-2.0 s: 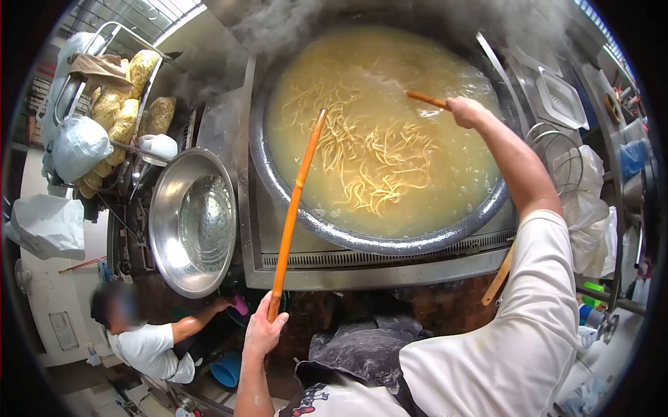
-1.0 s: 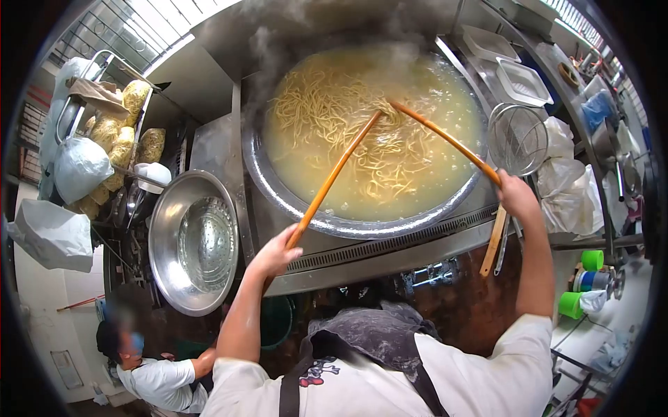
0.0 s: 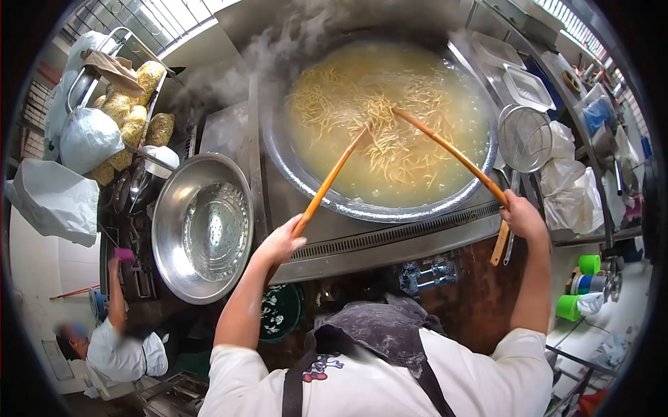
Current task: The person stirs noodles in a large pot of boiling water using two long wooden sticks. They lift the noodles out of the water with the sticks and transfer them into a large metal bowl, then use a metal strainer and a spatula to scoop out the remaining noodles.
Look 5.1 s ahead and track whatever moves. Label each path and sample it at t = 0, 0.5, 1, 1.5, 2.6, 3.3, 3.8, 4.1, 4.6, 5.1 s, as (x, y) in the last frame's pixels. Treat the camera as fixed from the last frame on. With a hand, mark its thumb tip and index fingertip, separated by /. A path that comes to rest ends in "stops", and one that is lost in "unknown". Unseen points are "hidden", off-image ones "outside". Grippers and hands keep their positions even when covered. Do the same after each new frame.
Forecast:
long wooden stick: (316, 201) (300, 193) (310, 214) (265, 246) (277, 248) (270, 250) (306, 239) (340, 225) (340, 185) (326, 187)
long wooden stick: (464, 161) (428, 161) (446, 157) (386, 170) (415, 161) (393, 194) (485, 153) (511, 114) (405, 129) (379, 136)
batch of yellow noodles: (376, 127) (381, 137) (377, 140) (374, 140) (381, 145) (370, 155) (371, 152) (375, 140) (353, 138) (331, 125)
left hand: (305, 242)/(303, 216) (301, 218)/(296, 196) (302, 251)/(301, 222) (270, 300)/(259, 275) (278, 311)/(268, 285) (273, 313)/(269, 298) (298, 308)/(293, 304) (349, 266)/(342, 261) (355, 200)/(348, 200) (344, 207)/(336, 207)
right hand: (504, 212)/(508, 202) (457, 193)/(460, 186) (496, 213)/(500, 201) (409, 186)/(408, 181) (435, 185)/(438, 176) (408, 218)/(413, 211) (540, 199)/(542, 190) (530, 125)/(532, 118) (418, 137)/(415, 133) (390, 148)/(391, 142)

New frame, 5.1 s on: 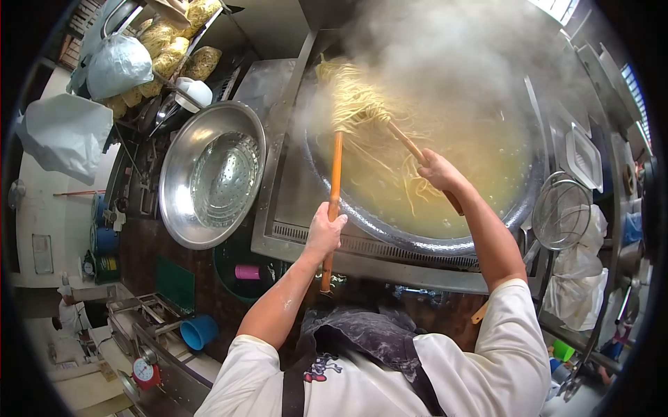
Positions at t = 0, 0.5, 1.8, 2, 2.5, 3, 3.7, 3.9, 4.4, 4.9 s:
long wooden stick: (335, 188) (311, 200) (181, 220) (169, 230) (182, 248) (246, 253) (322, 192) (286, 195) (167, 234) (157, 274)
long wooden stick: (414, 152) (386, 158) (220, 202) (203, 212) (279, 232) (516, 171) (393, 171) (356, 172) (204, 211) (308, 238)
batch of yellow noodles: (367, 120) (367, 128) (247, 171) (239, 176) (263, 177) (296, 166) (321, 144) (298, 144) (243, 164) (243, 190)
left hand: (346, 216)/(338, 212) (323, 229)/(316, 227) (188, 235)/(191, 228) (176, 240)/(178, 235) (171, 283)/(171, 274) (220, 310)/(227, 302) (328, 210)/(325, 206) (292, 215)/(291, 211) (175, 245)/(176, 240) (142, 314)/(142, 304)
right hand: (421, 170)/(424, 163) (399, 179)/(401, 172) (224, 224)/(230, 219) (204, 225)/(210, 221) (303, 253)/(305, 244) (547, 207)/(546, 201) (393, 187)/(395, 183) (353, 188)/(357, 183) (201, 219)/(207, 213) (353, 274)/(357, 262)

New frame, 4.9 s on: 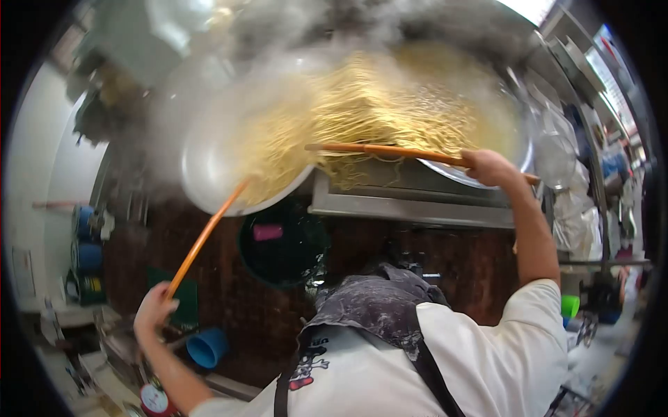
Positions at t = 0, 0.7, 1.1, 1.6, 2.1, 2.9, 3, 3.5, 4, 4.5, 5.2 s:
long wooden stick: (198, 246) (420, 169) (401, 149) (305, 160) (233, 217) (418, 189) (418, 179) (388, 145) (223, 165) (218, 229) (351, 235)
long wooden stick: (423, 155) (513, 144) (447, 147) (364, 142) (314, 181) (535, 139) (511, 143) (439, 143) (306, 132) (339, 175) (513, 161)
batch of yellow noodles: (350, 120) (389, 111) (365, 113) (336, 121) (324, 127) (394, 100) (394, 100) (370, 108) (284, 126) (290, 157) (343, 134)
left hand: (175, 305)/(173, 291) (426, 183)/(422, 190) (409, 165)/(404, 163) (317, 180)/(314, 175) (240, 230)/(234, 226) (410, 220)/(409, 232) (420, 197)/(419, 207) (398, 163)/(393, 162) (236, 149)/(235, 154) (226, 253)/(219, 245) (345, 289)/(337, 278)
right hand: (471, 172)/(470, 164) (531, 156)/(528, 154) (449, 159)/(449, 156) (365, 156)/(369, 157) (329, 191)/(325, 183) (557, 150)/(554, 149) (526, 152)/(522, 150) (440, 156)/(440, 154) (295, 144)/(300, 142) (370, 187)/(367, 182) (526, 170)/(523, 169)

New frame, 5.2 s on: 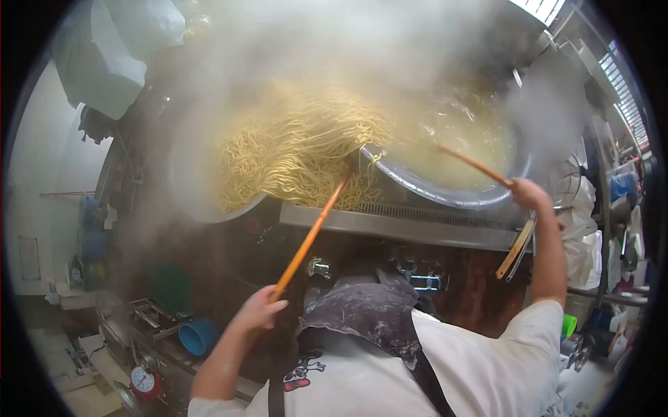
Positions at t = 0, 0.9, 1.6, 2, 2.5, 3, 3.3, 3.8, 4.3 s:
long wooden stick: (301, 253) (214, 181) (164, 240) (305, 197) (317, 127) (282, 136) (212, 178) (182, 235) (321, 169)
long wooden stick: (499, 179) (262, 161) (439, 164) (490, 139) (419, 127) (364, 135) (281, 163) (446, 163) (429, 168)
batch of yellow noodles: (297, 151) (271, 130) (292, 145) (292, 145) (296, 139) (287, 130) (268, 139) (274, 148) (299, 141)
left hand: (287, 305)/(285, 293) (221, 181)/(221, 178) (149, 302)/(142, 278) (303, 233)/(298, 222) (325, 140)/(316, 129) (285, 162)/(281, 149) (222, 193)/(218, 179) (159, 319)/(156, 297) (326, 187)/(320, 178)
right hand: (514, 191)/(511, 190) (267, 177)/(274, 167) (477, 223)/(482, 212) (503, 149)/(500, 146) (424, 144)/(425, 138) (372, 155)/(376, 149) (293, 179)/(296, 171) (489, 204)/(491, 193) (438, 191)/(440, 183)

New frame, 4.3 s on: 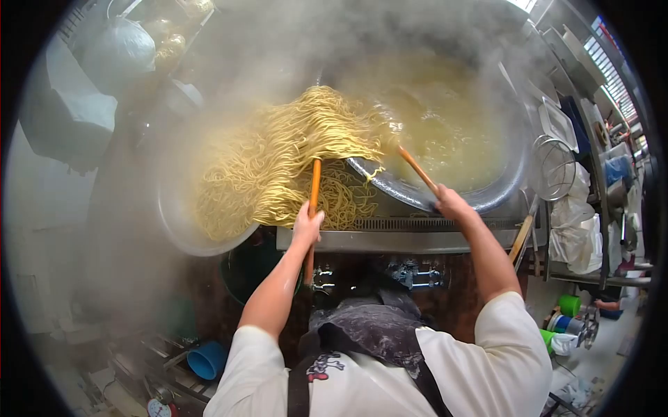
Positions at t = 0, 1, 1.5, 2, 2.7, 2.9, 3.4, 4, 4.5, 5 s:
long wooden stick: (314, 193) (188, 279) (294, 260) (313, 170) (198, 273) (197, 291) (311, 205) (224, 225) (252, 296) (299, 181)
long wooden stick: (426, 179) (313, 198) (502, 167) (402, 151) (302, 192) (436, 184) (419, 182) (270, 203) (482, 207) (364, 167)
batch of yellow noodles: (287, 162) (256, 175) (282, 159) (282, 152) (248, 192) (250, 183) (265, 177) (238, 194) (252, 188) (245, 187)
left hand: (322, 212)/(314, 201) (198, 310)/(191, 297) (273, 328)/(269, 313) (325, 191)/(318, 184) (208, 297)/(199, 282) (196, 374)/(192, 357) (318, 231)/(310, 217) (242, 235)/(238, 236) (229, 369)/(225, 348) (313, 206)/(309, 201)
right hand: (437, 202)/(439, 194) (343, 207)/(344, 199) (519, 180)/(515, 175) (407, 169)/(409, 162) (326, 206)/(325, 199) (477, 220)/(480, 207) (427, 202)/(429, 194) (287, 218)/(288, 209) (505, 236)/(506, 224) (382, 207)/(384, 195)

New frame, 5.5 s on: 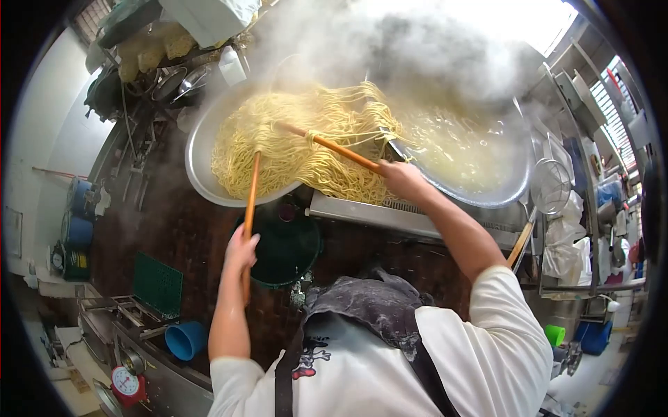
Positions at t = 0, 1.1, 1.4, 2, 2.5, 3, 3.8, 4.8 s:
long wooden stick: (249, 214) (297, 175) (239, 241) (261, 260) (260, 248) (299, 182) (248, 190) (239, 173)
long wooden stick: (358, 158) (319, 126) (362, 174) (395, 247) (384, 247) (344, 194) (385, 172) (319, 125)
batch of yellow noodles: (292, 144) (284, 146) (263, 159) (266, 160) (265, 154) (266, 148) (280, 120) (272, 123)
left hand: (258, 238)/(250, 224) (310, 177)/(308, 177) (247, 268)/(241, 252) (253, 295)/(248, 279) (250, 279)/(247, 259) (307, 190)/(304, 178) (257, 194)/(256, 196) (247, 174)/(244, 178)
right hand: (390, 175)/(383, 170) (348, 162)/(351, 155) (393, 218)/(395, 206) (405, 286)/(412, 277) (389, 286)/(399, 281) (342, 211)/(349, 208) (405, 206)/(408, 200) (324, 136)/(325, 132)

